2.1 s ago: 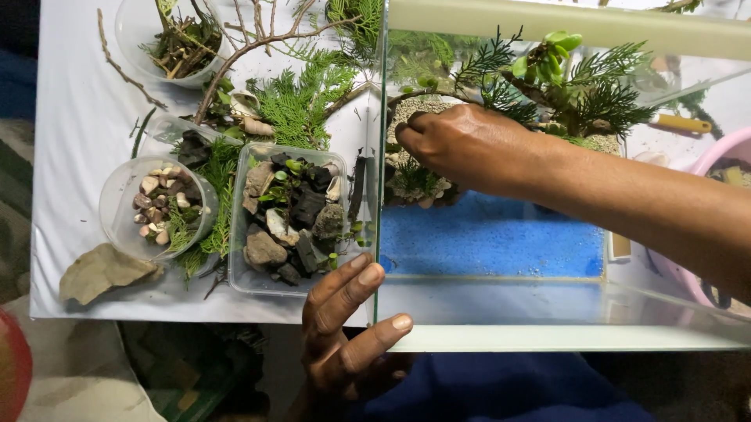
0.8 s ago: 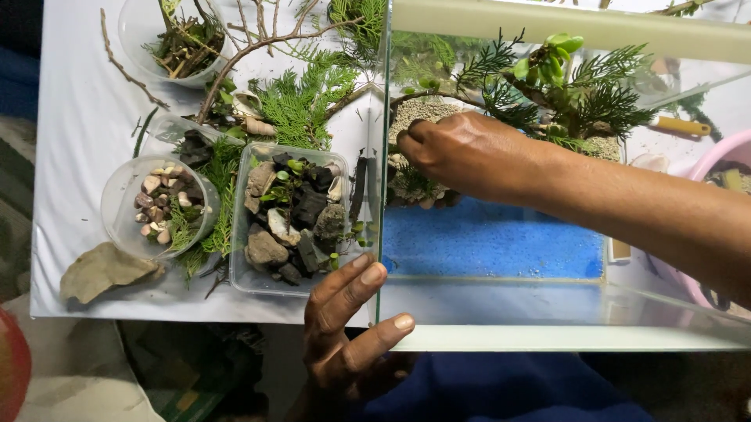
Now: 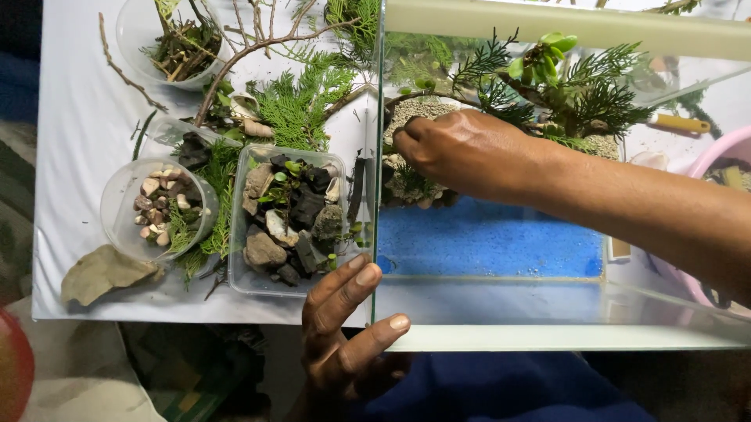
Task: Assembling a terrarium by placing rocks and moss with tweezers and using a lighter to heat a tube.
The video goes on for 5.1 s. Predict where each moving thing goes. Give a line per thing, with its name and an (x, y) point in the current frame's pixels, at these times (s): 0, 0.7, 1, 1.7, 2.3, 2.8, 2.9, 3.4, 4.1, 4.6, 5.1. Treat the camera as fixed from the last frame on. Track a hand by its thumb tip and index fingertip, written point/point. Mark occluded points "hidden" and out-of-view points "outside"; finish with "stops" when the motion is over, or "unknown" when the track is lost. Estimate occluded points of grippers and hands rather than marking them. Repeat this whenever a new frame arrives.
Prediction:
metal tweezers: hidden hidden hidden hidden hidden hidden hidden hidden (496, 227) (485, 192) hidden
small dark moss clump: hidden hidden hidden hidden hidden hidden hidden hidden (433, 241) (409, 211) hidden
left hand: (400, 370)/(400, 323) (404, 366)/(398, 321) (406, 366)/(398, 321) (402, 369)/(398, 323) (404, 367)/(399, 320) (402, 368)/(399, 321) (406, 368)/(397, 320) (416, 367)/(396, 325) (427, 301)/(413, 221) (333, 239)/(321, 229) (287, 226)/(284, 217)
right hand: (426, 154)/(425, 157) (427, 154)/(428, 159) (431, 150)/(424, 160) (429, 151)/(428, 157) (423, 154)/(433, 162) (427, 154)/(430, 165) (431, 156)/(426, 158) (450, 183)/(466, 181) (577, 193)/(531, 157) (542, 206)/(496, 174) (414, 171)/(425, 176)

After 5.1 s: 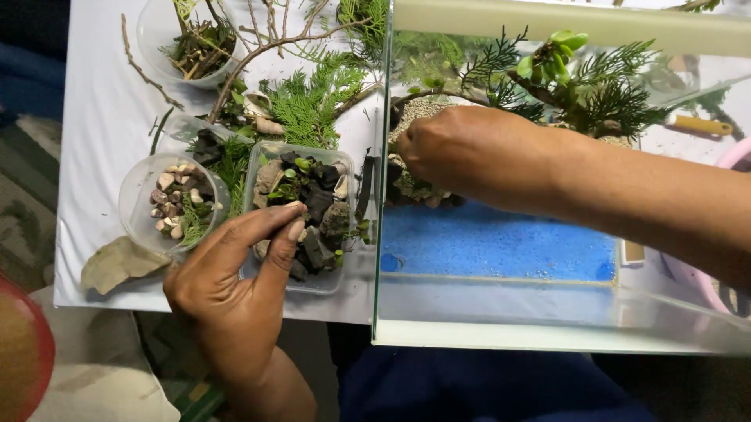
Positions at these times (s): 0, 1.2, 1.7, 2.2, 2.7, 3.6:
metal tweezers: hidden hidden hidden (490, 182) (563, 150) (561, 166)
left hand: (295, 216)/(292, 207) (292, 218)/(290, 210) (288, 221)/(275, 208) (242, 223)/(228, 223) (263, 211)/(263, 200) (198, 215)/(188, 192)
right hand: (422, 167)/(433, 172) (436, 152)/(444, 158) (429, 150)/(442, 160) (578, 209)/(493, 166) (609, 165)/(576, 137) (600, 175)/(570, 152)

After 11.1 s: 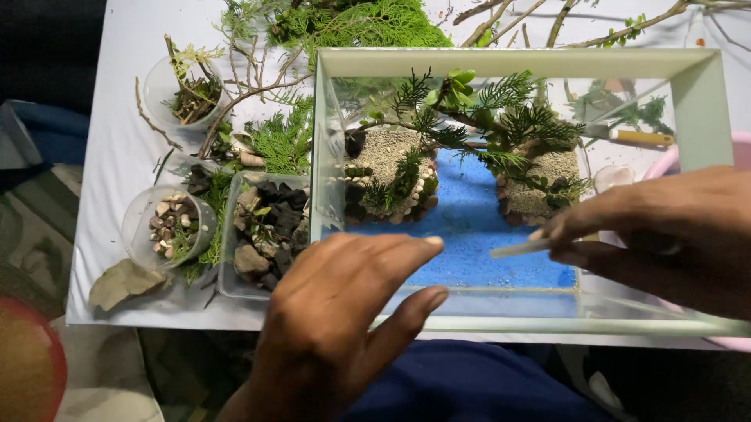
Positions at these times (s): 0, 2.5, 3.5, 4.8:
translucent white tube (glue stick): (519, 249) (460, 255) (442, 208) (422, 195)
lighter: hidden hidden (538, 126) (530, 203)
left hand: (437, 292)/(430, 248) (442, 267)/(442, 255) (431, 223)/(431, 199) (414, 212)/(416, 191)
right hand: (566, 259)/(553, 231) (633, 176)/(638, 206) (534, 163)/(542, 101) (508, 217)/(495, 187)

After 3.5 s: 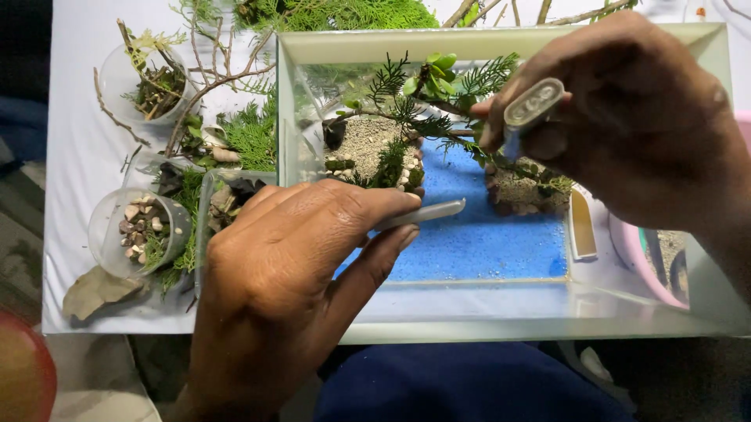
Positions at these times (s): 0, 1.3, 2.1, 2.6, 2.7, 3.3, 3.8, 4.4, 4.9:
translucent white tube (glue stick): (422, 213) (400, 199) (376, 166) (426, 187) (439, 190) (461, 207) (456, 199) stops
lighter: (528, 115) (521, 199) (518, 167) (540, 150) (553, 165) (524, 192) (516, 188) (507, 191) (501, 192)
left hand: (411, 231)/(409, 204) (392, 218)/(393, 195) (380, 192)/(397, 180) (418, 208)/(419, 184) (426, 209)/(426, 185) (447, 216)/(452, 194) (441, 216)/(445, 188) stops
right hand: (525, 157)/(533, 86) (497, 214)/(483, 182) (497, 178)/(465, 149) (560, 163)/(511, 183) (571, 157)/(535, 210) (525, 153)/(517, 223) (522, 149)/(524, 217) (514, 154)/(508, 219) (509, 154)/(513, 220)

